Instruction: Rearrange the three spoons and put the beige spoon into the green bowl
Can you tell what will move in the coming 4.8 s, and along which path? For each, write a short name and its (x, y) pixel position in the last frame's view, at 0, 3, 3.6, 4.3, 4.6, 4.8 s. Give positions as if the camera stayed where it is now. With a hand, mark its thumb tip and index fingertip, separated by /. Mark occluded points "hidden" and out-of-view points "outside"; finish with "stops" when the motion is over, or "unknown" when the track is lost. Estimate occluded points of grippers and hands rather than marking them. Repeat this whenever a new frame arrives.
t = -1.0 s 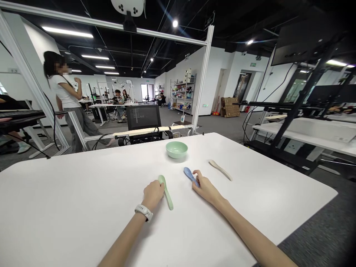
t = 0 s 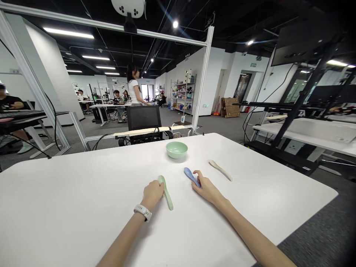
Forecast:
beige spoon: (220, 169) (178, 149) (180, 151) stops
left hand: (167, 188)/(162, 188) (82, 207)/(83, 195) stops
right hand: (193, 183)/(192, 175) (182, 149)/(180, 150) (181, 147)/(180, 147) (200, 173)/(196, 171) stops

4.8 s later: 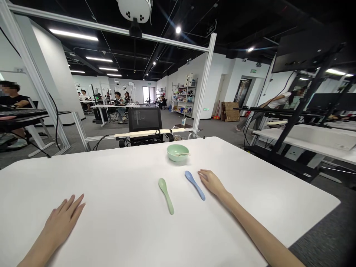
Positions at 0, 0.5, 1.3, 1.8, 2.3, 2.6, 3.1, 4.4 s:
beige spoon: (182, 154) (181, 155) (213, 164) (177, 180) (151, 196) (162, 197) stops
green spoon: (166, 195) (166, 195) (166, 195) (166, 195) (167, 193) (177, 180) (221, 175) (223, 174)
left hand: (80, 206)/(80, 197) (81, 206)/(81, 196) (81, 207)/(84, 196) (133, 193)/(134, 200) (154, 185)/(149, 200) (157, 189)/(159, 199) (160, 187)/(160, 195) (159, 186)/(160, 194)
right hand: (202, 175)/(197, 173) (184, 152)/(184, 152) (213, 164)/(214, 167) (180, 182)/(182, 185) (163, 196)/(163, 188) (180, 184)/(176, 177) (221, 177)/(217, 172) (224, 175)/(222, 174)

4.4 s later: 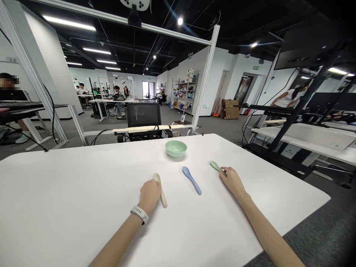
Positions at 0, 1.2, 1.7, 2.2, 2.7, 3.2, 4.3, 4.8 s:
beige spoon: (161, 191) (160, 189) (160, 189) (160, 189) (160, 189) (160, 189) (176, 146) (178, 149)
left hand: (156, 181)/(157, 189) (129, 172)/(128, 185) unknown
right hand: (220, 171)/(219, 170) (213, 165)/(211, 162) (194, 169)/(191, 166) (194, 169)/(190, 166) (195, 170)/(193, 163) (196, 170)/(193, 165) (177, 147)/(178, 148) (179, 146)/(179, 148)

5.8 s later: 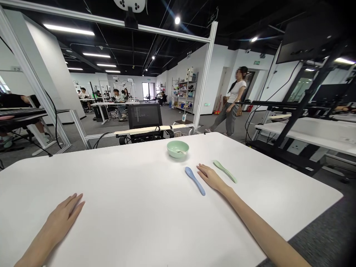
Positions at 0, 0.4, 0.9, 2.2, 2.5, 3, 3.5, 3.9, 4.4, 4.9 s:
beige spoon: (181, 152) (181, 152) (178, 151) (162, 189) (164, 193) stops
green spoon: (225, 171) (225, 171) (225, 171) (225, 171) (225, 171) (225, 171) (224, 169) (197, 175) (194, 178) (194, 178)
blue spoon: (195, 180) (195, 180) (195, 180) (195, 180) (188, 173) (210, 169) (215, 173) stops
right hand: (198, 172)/(195, 168) (193, 153)/(190, 152) (177, 150)/(178, 149) (162, 192)/(161, 194) (184, 176)/(187, 176) (210, 171)/(212, 172) (226, 171)/(227, 172) (198, 178)/(200, 180) (194, 179)/(194, 182) (194, 179)/(194, 181)

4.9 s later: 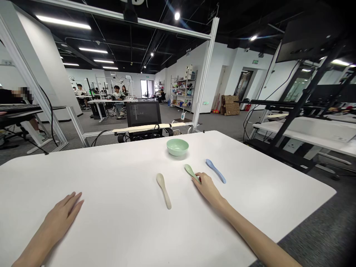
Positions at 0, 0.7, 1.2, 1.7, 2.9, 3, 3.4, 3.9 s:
blue spoon: (216, 171) (215, 169) (223, 167) stops
right hand: (194, 176)/(194, 179) (214, 169)/(219, 170) (223, 166)/(226, 170) (217, 164)/(223, 170) (219, 166)/(223, 169) (219, 166)/(224, 168) (218, 161)/(219, 161) (172, 205)/(166, 183)

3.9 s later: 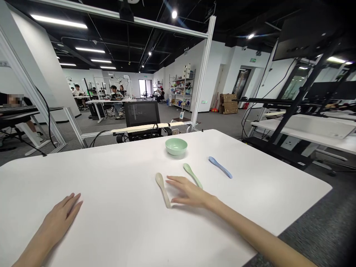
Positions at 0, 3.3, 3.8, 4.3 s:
right hand: (171, 205)/(165, 183) (196, 167)/(193, 162) (196, 166)/(193, 163) (164, 185)/(167, 184)

